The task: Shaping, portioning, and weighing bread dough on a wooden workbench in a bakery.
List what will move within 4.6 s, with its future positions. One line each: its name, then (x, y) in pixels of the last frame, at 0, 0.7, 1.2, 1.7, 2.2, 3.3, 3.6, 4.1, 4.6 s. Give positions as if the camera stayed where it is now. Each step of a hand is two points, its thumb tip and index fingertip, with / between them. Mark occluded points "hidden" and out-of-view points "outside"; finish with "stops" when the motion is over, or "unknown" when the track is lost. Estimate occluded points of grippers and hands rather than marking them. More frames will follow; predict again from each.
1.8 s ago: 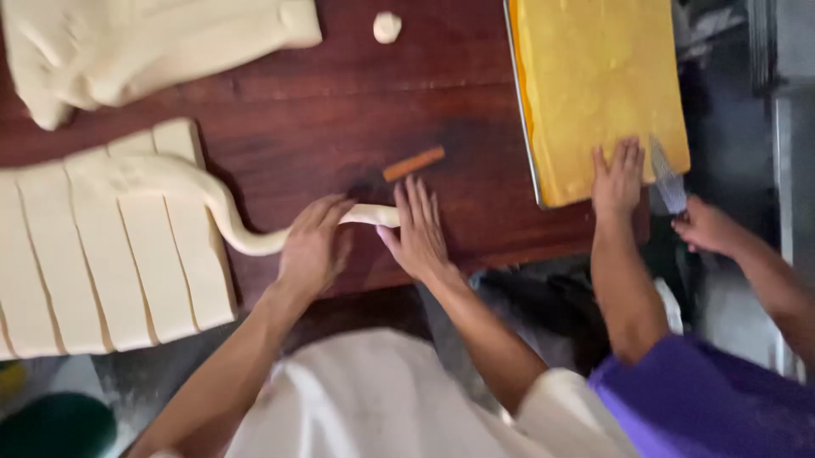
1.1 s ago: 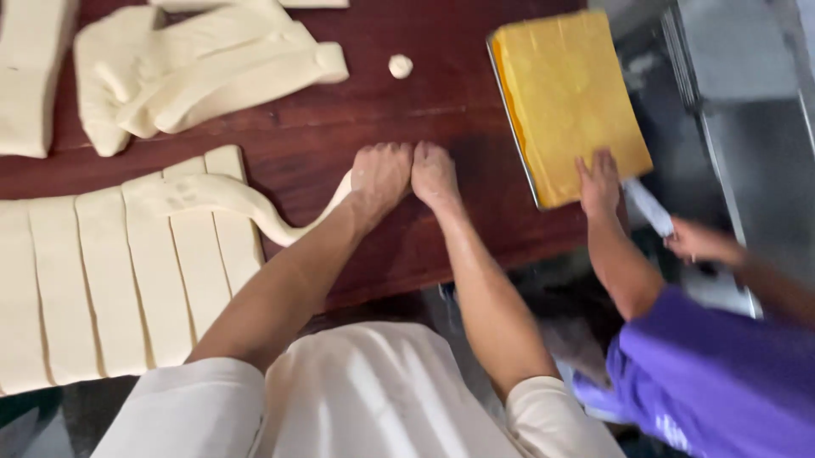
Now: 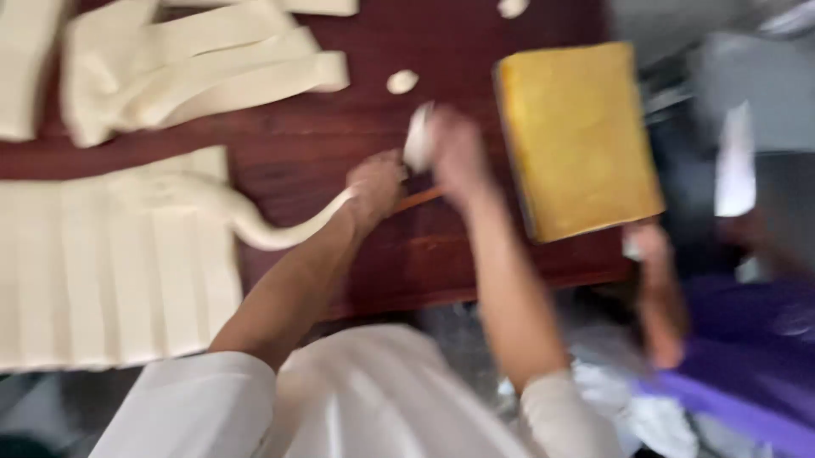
long dough strip: (267, 237) (267, 210) (279, 212) (283, 185) (264, 198) (274, 197) (269, 194) (281, 187) (267, 177)
small dough piece: (419, 137) outside outside outside outside hidden hidden hidden hidden
small dough piece: hidden (405, 215) (451, 4) (451, 4) (451, 4) (451, 4) (451, 4) hidden hidden
left hand: (389, 170)/(387, 155) (391, 180)/(385, 185) (404, 193)/(406, 179) (391, 188)/(401, 128) (382, 185)/(383, 193) (370, 207)/(375, 148) (376, 185)/(375, 188) (359, 204)/(372, 181) (359, 167)/(363, 155)
right hand: (435, 117)/(425, 123) (392, 191)/(392, 193) (417, 162)/(418, 171) (409, 167)/(411, 142) (396, 183)/(394, 195) (376, 191)/(373, 179) (384, 169)/(386, 183) (398, 169)/(393, 159) (431, 88)/(438, 69)

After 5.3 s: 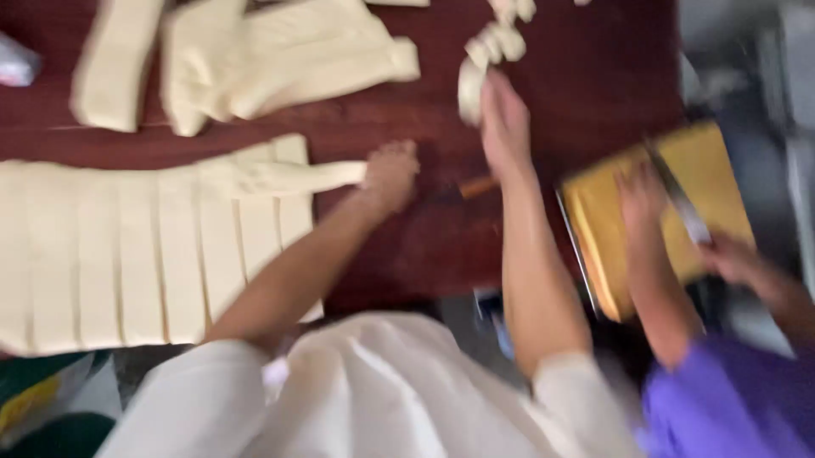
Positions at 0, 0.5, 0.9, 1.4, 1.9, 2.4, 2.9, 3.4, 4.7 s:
long dough strip: (312, 177) (337, 177) (342, 168) (322, 163) (349, 173) (392, 172) (418, 198) (442, 192) (462, 199)
small dough piece: (471, 93) (498, 84) stops
small dough piece: hidden hidden hidden (434, 190) (459, 29) stops
left hand: (407, 175)/(406, 161) (412, 174)/(413, 173) (407, 178)/(421, 127) (389, 155)/(390, 163) (420, 179)/(420, 166) (430, 183)/(451, 126) (461, 192)/(462, 190) (435, 206)/(429, 178) (507, 200)/(507, 191)
right hand: (486, 91)/(477, 70) (431, 160)/(425, 173) (426, 162)/(430, 137) (429, 163)/(420, 184) (446, 151)/(446, 149) (468, 161)/(476, 127) (475, 186)/(470, 202) (431, 215)/(447, 174) (536, 184)/(526, 186)

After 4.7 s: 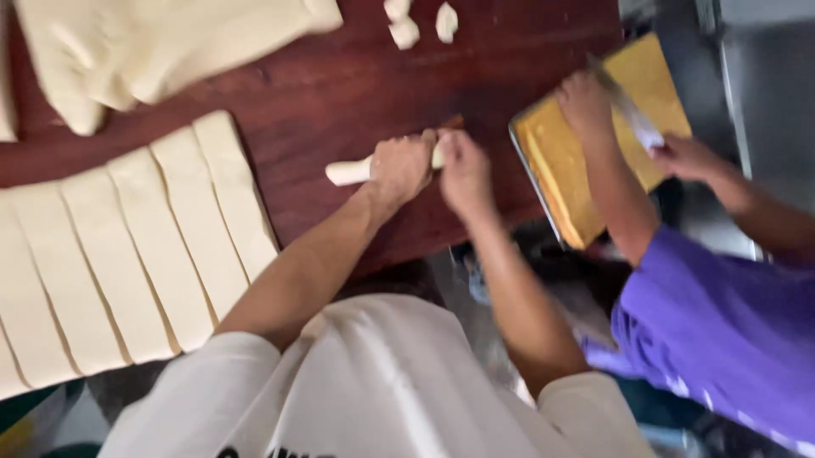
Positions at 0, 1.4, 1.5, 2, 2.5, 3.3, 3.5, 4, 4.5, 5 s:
long dough strip: (376, 165) (390, 143) (417, 132) (356, 156) (424, 135) (414, 155) (396, 159) (350, 180) (392, 176) (410, 160)
left hand: (425, 158)/(424, 148) (413, 158)/(407, 84) (426, 154)/(417, 118) (391, 136)/(389, 146) (427, 152)/(419, 126) (418, 180)/(410, 149) (415, 144)/(416, 143) (419, 215)/(395, 164) (386, 216)/(379, 159) (395, 151)/(399, 158)
right hand: (446, 136)/(438, 139) (426, 116)/(419, 111) (436, 109)/(431, 101) (449, 98)/(455, 139) (442, 111)/(432, 107) (426, 141)/(419, 130) (438, 125)/(430, 137) (471, 98)/(462, 84) (388, 183)/(385, 159) (404, 134)/(408, 143)

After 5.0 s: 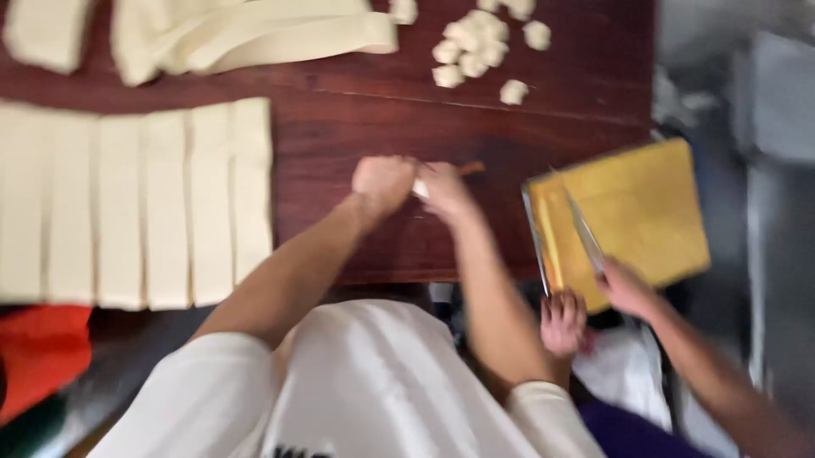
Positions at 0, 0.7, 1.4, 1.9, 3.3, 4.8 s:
long dough strip: (415, 187) (172, 236) (190, 242) stops
long dough strip: (253, 197) (246, 190) (380, 207) (336, 200) (334, 205) (348, 197)
left hand: (400, 173)/(402, 180) (200, 253)/(190, 238) (337, 251)/(325, 200) (388, 238)/(396, 203) (453, 181)/(455, 176) (446, 193)/(442, 167)
right hand: (410, 159)/(415, 169) (231, 104)/(249, 63) (513, 289)/(522, 271) (389, 231)/(404, 194) (479, 163)/(470, 170) (469, 164)/(462, 157)

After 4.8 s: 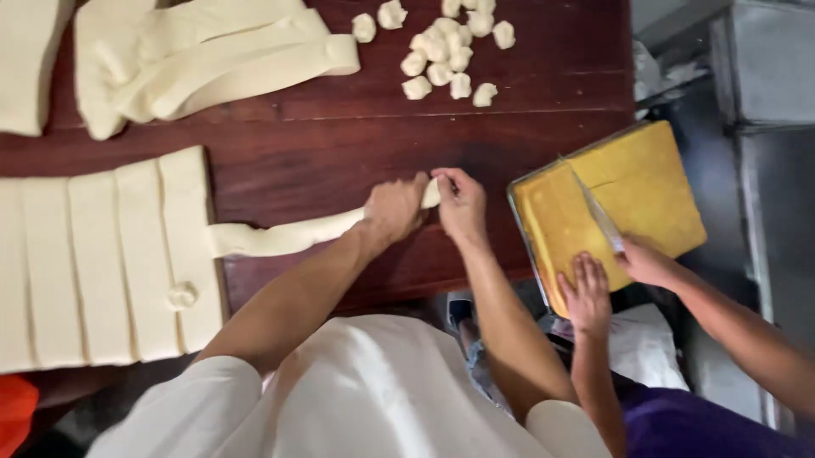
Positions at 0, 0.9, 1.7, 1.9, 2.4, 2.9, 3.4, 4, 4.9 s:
long dough strip: (325, 228) (321, 208) (307, 209) (306, 210) (318, 202) (323, 212) (321, 209) (325, 203) (325, 214)
left hand: (423, 211)/(416, 185) (409, 189)/(408, 198) (382, 181)/(386, 186) (380, 185)/(383, 136) (381, 172)/(387, 181) (385, 187)/(388, 180) (376, 208)/(373, 151) (367, 186)/(374, 142) (366, 214)/(367, 155)
right hand: (442, 181)/(433, 174) (423, 183)/(421, 191) (401, 184)/(397, 193) (427, 124)/(421, 102) (404, 179)/(402, 195) (400, 160)/(401, 169) (382, 179)/(379, 177) (405, 107)/(402, 91) (374, 195)/(370, 181)

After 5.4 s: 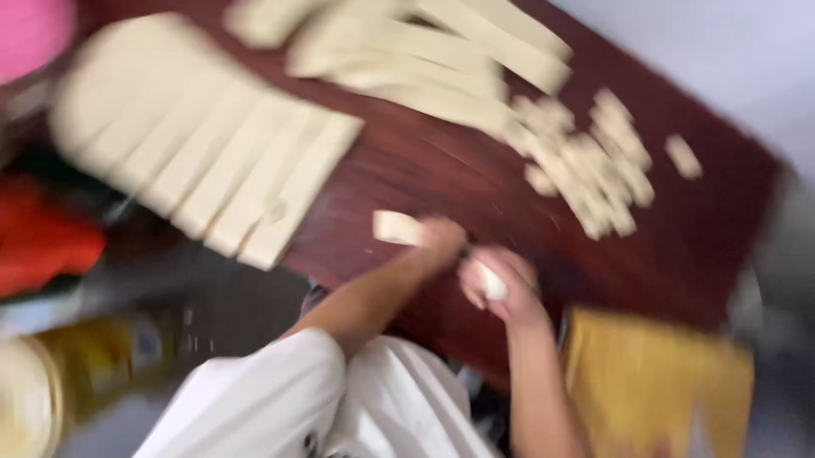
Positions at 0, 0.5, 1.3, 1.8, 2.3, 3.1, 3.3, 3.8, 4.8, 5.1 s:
long dough strip: (410, 230) (422, 222) (397, 235) (402, 230) (435, 237) (438, 221) (423, 200) (504, 226) (460, 221) (455, 238)
left hand: (454, 244)/(451, 243) (403, 220)/(413, 203) (395, 274)/(394, 231) (417, 244)/(423, 212) (466, 239)/(466, 241) (464, 235)/(460, 236) (457, 199)/(453, 201) (488, 248)/(516, 226) (450, 221)/(442, 213) (436, 241)/(439, 227)
right hand: (486, 253)/(478, 266) (429, 237)/(433, 216) (393, 276)/(409, 235) (445, 255)/(453, 232) (491, 233)/(478, 243) (481, 238)/(472, 246) (499, 222)/(492, 234) (642, 151)/(653, 158) (557, 225)/(582, 209) (473, 255)/(475, 241)

